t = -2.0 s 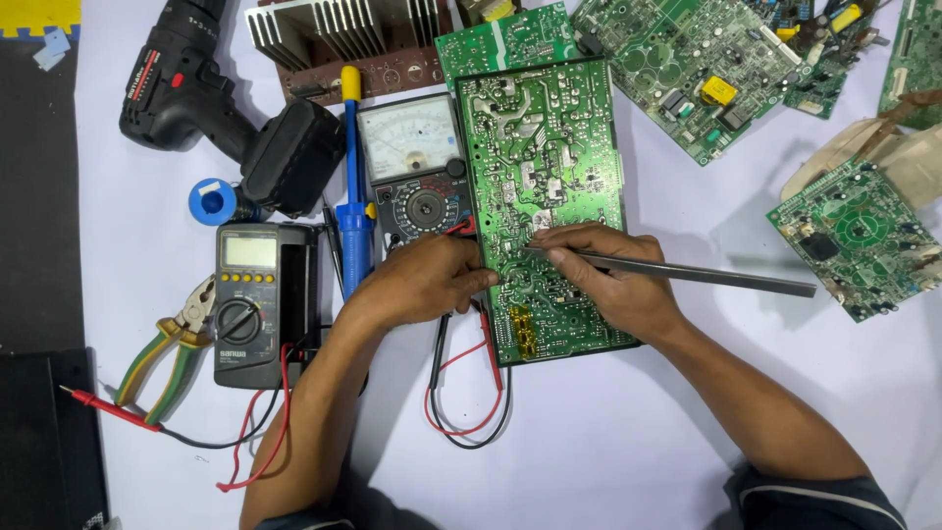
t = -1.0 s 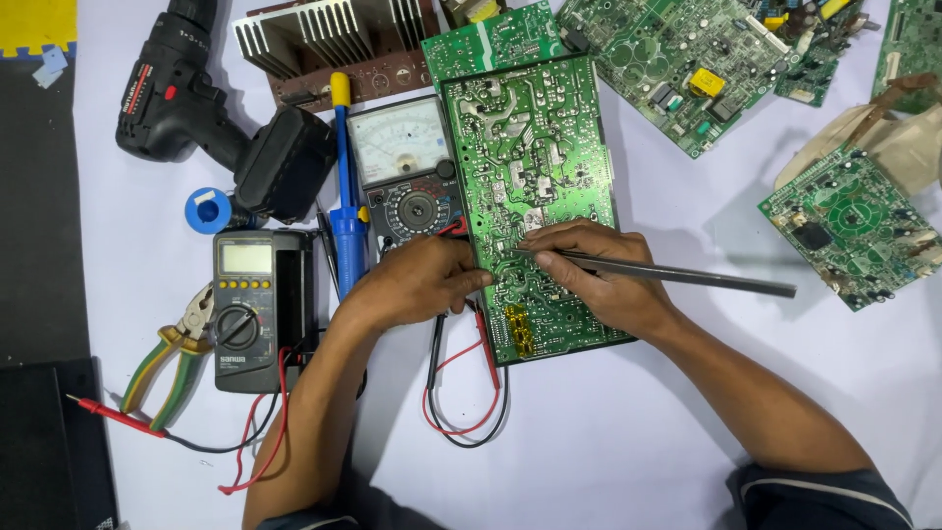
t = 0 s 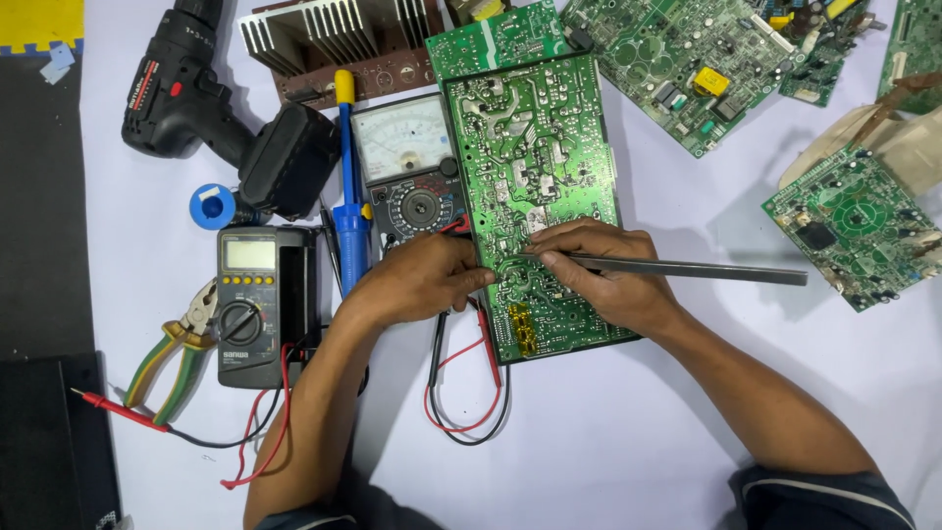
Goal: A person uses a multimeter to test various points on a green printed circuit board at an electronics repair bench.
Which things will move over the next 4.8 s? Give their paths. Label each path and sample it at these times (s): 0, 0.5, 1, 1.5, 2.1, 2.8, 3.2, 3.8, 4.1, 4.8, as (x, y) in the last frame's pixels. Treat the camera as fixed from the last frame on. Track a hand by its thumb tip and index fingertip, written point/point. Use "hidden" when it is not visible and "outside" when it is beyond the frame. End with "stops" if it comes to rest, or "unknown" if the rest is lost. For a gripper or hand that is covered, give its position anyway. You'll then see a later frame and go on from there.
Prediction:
long metal tweezers: (665, 268) (676, 266) (665, 263) (672, 259) (674, 257) (669, 267) (681, 256) (683, 256) (682, 260) (675, 271)
right hand: (543, 256)/(539, 254) (560, 237)/(554, 232) (554, 233)/(545, 224) (555, 234)/(546, 229) (553, 232)/(544, 227) (555, 235)/(545, 226) (559, 237)/(553, 237) (561, 243)/(555, 243) (555, 245)/(549, 242) (556, 247)/(547, 241)

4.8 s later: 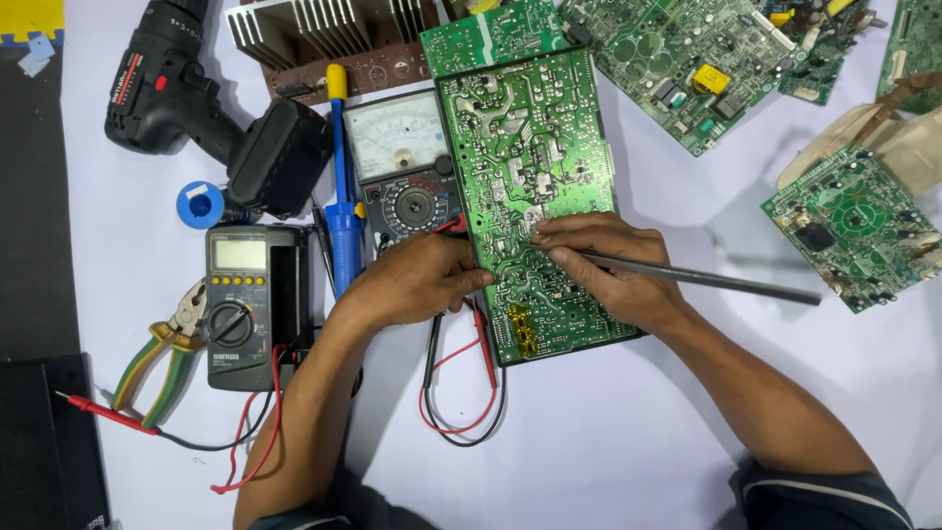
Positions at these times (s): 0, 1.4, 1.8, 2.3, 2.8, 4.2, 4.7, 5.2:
long metal tweezers: (676, 274) (697, 285) (691, 290) (710, 289) (700, 298) (701, 295) (691, 298) (690, 291)
right hand: (554, 249)/(545, 244) (560, 263)/(555, 268) (557, 266)/(552, 271) (575, 263)/(570, 265) (572, 266)/(565, 268) (587, 237)/(580, 237) (583, 230)/(578, 230) (577, 235)/(574, 233)

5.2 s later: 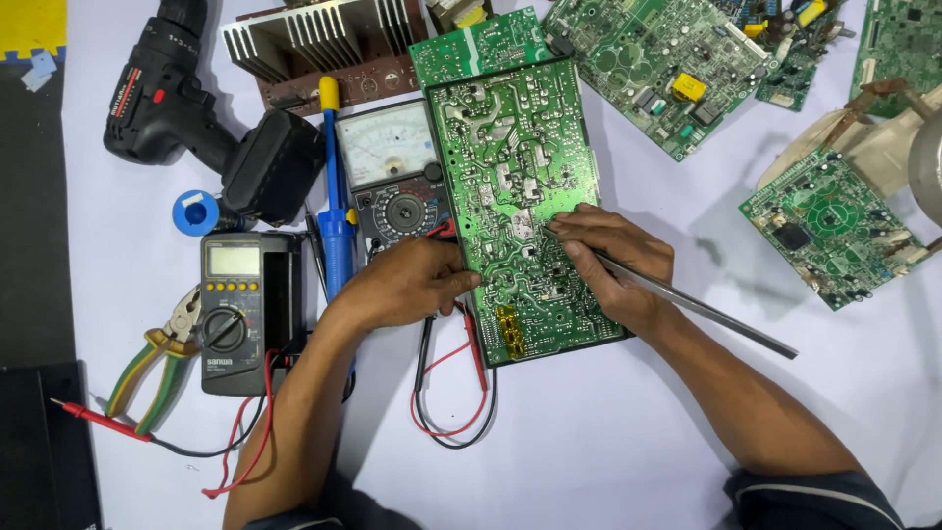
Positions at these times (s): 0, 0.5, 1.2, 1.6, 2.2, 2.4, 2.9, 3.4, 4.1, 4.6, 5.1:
long metal tweezers: (671, 291) (677, 301) (689, 277) (675, 286) (668, 274) (664, 275) (666, 271) (659, 264) (660, 263) (660, 266) (670, 268)
right hand: (562, 239)/(559, 237) (578, 232)/(570, 231) (578, 223)/(577, 223) (576, 222)/(571, 216) (567, 216)/(568, 204) (569, 216)/(564, 205) (566, 221)/(561, 210) (566, 214)/(561, 202) (566, 215)/(559, 202) (566, 218)/(558, 205) (562, 224)/(553, 215)

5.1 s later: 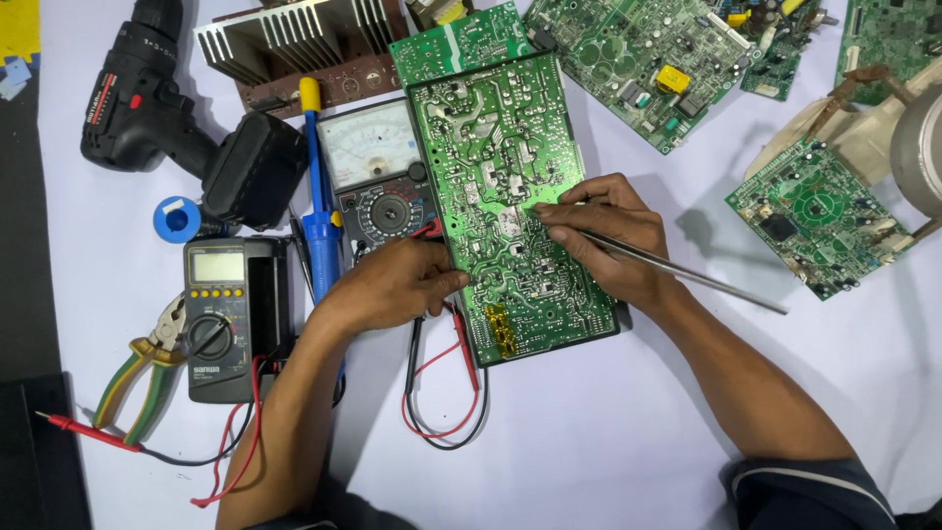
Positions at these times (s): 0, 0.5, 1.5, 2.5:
long metal tweezers: (658, 262) (669, 259) (647, 257) (643, 207)
right hand: (549, 220)/(540, 212) (564, 209)/(558, 201) (559, 204)/(562, 185) (534, 174)/(531, 168)

